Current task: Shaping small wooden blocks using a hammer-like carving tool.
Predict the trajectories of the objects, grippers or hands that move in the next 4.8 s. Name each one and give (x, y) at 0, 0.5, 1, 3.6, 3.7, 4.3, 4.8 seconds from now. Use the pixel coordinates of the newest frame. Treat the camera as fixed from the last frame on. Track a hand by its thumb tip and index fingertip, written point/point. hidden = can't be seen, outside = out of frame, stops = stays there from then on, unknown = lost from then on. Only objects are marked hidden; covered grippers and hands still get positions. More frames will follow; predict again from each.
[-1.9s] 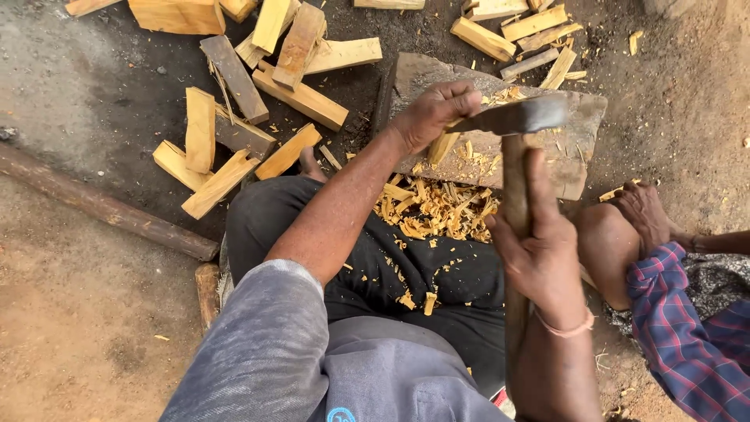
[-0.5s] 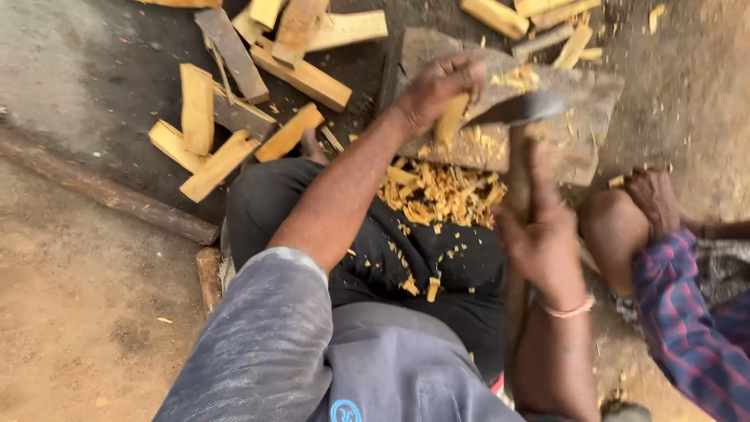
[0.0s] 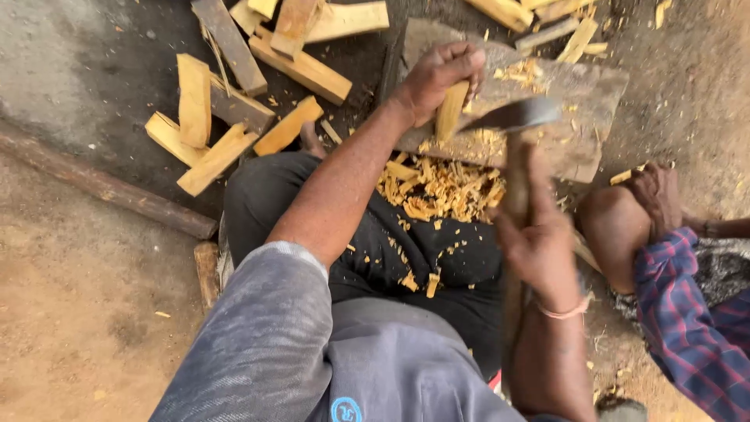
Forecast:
metal adze with wooden handle: (517, 188) (497, 179) (506, 164) (507, 162) (511, 168) (530, 176) (542, 156)
small yellow wooden block: (451, 110) (448, 100) (467, 98) hidden hidden (480, 83) (478, 79)
left hand: (479, 63)/(470, 80) (476, 50)/(471, 64) (498, 48)/(492, 61) unknown
right hand: (493, 216)/(534, 146) (480, 204)/(519, 136) (486, 187)/(529, 135) (484, 188)/(525, 144) (486, 195)/(531, 153) (512, 206)/(559, 139) (515, 185)/(560, 109)

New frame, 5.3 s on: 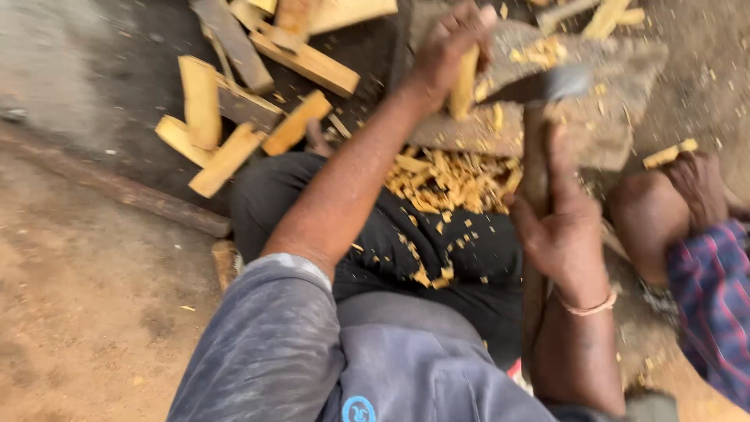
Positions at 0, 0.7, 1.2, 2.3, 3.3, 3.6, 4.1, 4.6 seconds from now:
metal adze with wooden handle: (536, 166) (493, 170) (505, 183) (565, 183) (630, 194) (548, 182) (526, 181) (513, 186)
small yellow wooden block: (464, 81) (457, 92) (457, 106) (461, 106) (454, 115) (460, 121) (455, 114) (455, 116)
left hand: (482, 25)/(478, 48) (482, 33)/(470, 52) (475, 34)/(475, 74) (491, 58)/(485, 87) (484, 57)/(478, 87) stops
right hand: (509, 202)/(553, 128) (486, 199)/(515, 130) (493, 215)/(526, 145) (524, 219)/(587, 138) (561, 219)/(662, 142) (519, 210)/(566, 132) (504, 215)/(542, 142) (491, 214)/(528, 144)

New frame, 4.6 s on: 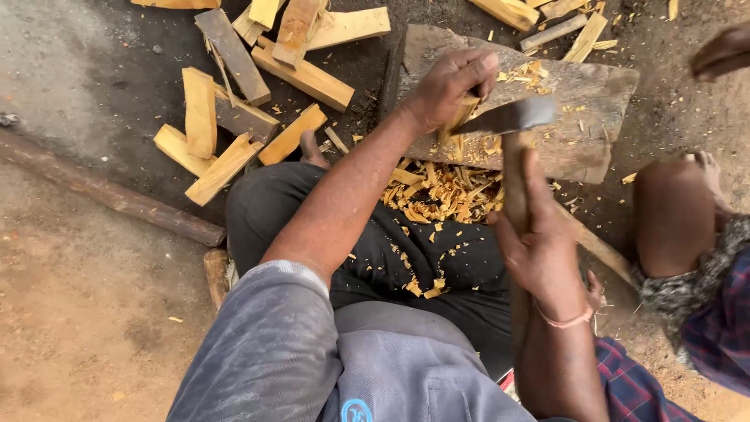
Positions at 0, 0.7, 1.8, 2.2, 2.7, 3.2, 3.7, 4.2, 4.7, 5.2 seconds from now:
metal adze with wooden handle: (516, 190) (514, 191) (503, 187) (494, 184) (507, 187) (534, 175) (511, 174) (600, 190) (565, 198) (525, 187)
small yellow wooden block: (458, 117) (468, 98) (460, 106) (457, 101) (457, 101) (465, 90) (450, 84) (455, 105) (455, 115) (456, 118)
left hand: (493, 63)/(482, 89) (482, 47)/(479, 73) (484, 49)/(478, 72) (483, 44)/(475, 65) (481, 37)/(474, 58) (479, 33)/(468, 52) outside/(458, 43) (477, 41)/(473, 80) (483, 48)/(478, 87) (485, 50)/(479, 83)
right hand: (492, 216)/(533, 150) (491, 223)/(531, 156) (488, 214)/(521, 145) (485, 210)/(518, 145) (484, 205)/(518, 135) (498, 209)/(539, 141) (492, 201)/(534, 137) (549, 221)/(644, 156) (537, 229)/(621, 162) (518, 212)/(573, 149)

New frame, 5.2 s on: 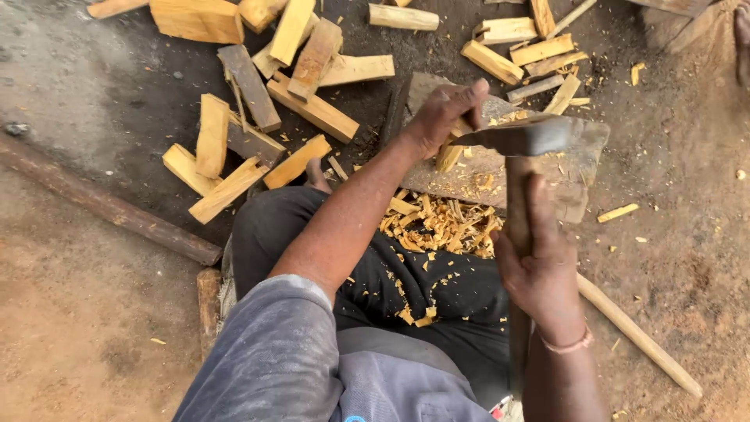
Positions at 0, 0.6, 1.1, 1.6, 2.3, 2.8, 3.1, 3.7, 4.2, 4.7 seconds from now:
metal adze with wooden handle: (518, 213) (597, 227) (560, 215) (520, 209) (548, 214) (572, 206) (516, 202) (568, 212) (606, 227) (570, 222)
small yellow wooden block: (451, 150) (451, 141) (450, 144) (449, 143) (448, 137) (455, 135) (450, 140) (456, 140) (457, 146) (454, 140)
left hand: (479, 92)/(472, 120) (486, 100)/(474, 115) (483, 99)/(474, 115) (481, 93)/(469, 107) (482, 101)/(482, 106) (483, 93)/(478, 105) (481, 102)/(474, 117) (481, 105)/(480, 116) (485, 106)/(481, 119) (478, 100)/(472, 111)
right hand: (510, 237)/(561, 180) (539, 250)/(630, 193) (529, 240)/(584, 185) (511, 232)/(564, 174) (517, 239)/(571, 179) (533, 230)/(593, 168) (503, 225)/(547, 165) (524, 234)/(585, 174) (552, 239)/(632, 181) (522, 235)/(587, 180)

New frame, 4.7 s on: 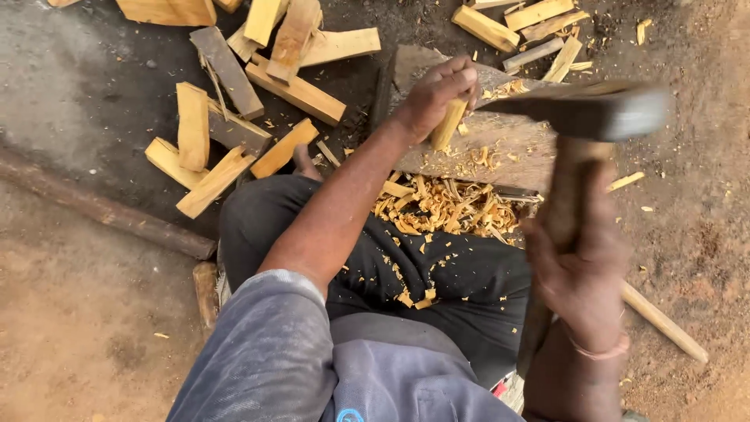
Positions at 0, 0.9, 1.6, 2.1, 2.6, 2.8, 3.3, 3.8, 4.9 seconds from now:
metal adze with wooden handle: (570, 202) (541, 205) (492, 192) (582, 204) (557, 203) (534, 193) (506, 173) (516, 172) (512, 190)
small yellow wooden block: (449, 122) (447, 121) (444, 105) (443, 125) (443, 128) (442, 133) (440, 128) (443, 122) (438, 135)
left hand: (473, 79)/(467, 91) (470, 77)/(463, 84) (465, 51)/(454, 76) (470, 73)/(461, 97) (473, 77)/(466, 101) (472, 77)/(464, 97) (475, 74)/(469, 94) (478, 68)/(471, 90) (471, 77)/(464, 97)
right hand: (521, 218)/(587, 158) (506, 223)/(557, 162) (477, 218)/(507, 159) (530, 229)/(613, 164) (514, 224)/(584, 162) (506, 220)/(569, 154) (489, 204)/(530, 128) (489, 209)/(539, 137) (504, 215)/(559, 150)

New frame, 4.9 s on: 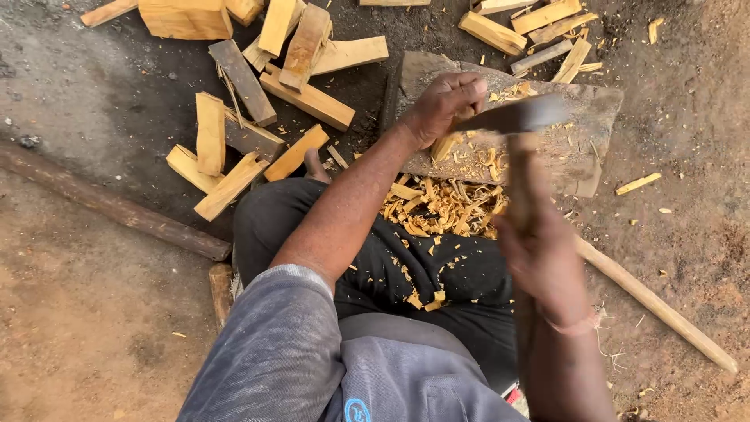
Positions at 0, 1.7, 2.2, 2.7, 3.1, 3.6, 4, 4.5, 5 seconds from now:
metal adze with wooden handle: (523, 195) hidden hidden (599, 158) (518, 184) (543, 194) (534, 199) (514, 197) (522, 199)
small yellow wooden block: (448, 141) hidden hidden outside (123, 1) (472, 120) (470, 124) (463, 119) (463, 123)
left hand: (480, 83)/(473, 103) outside outside outside outside (492, 55)/(490, 88) (496, 77)/(489, 103) (491, 72)/(489, 95) (489, 67)/(488, 92)

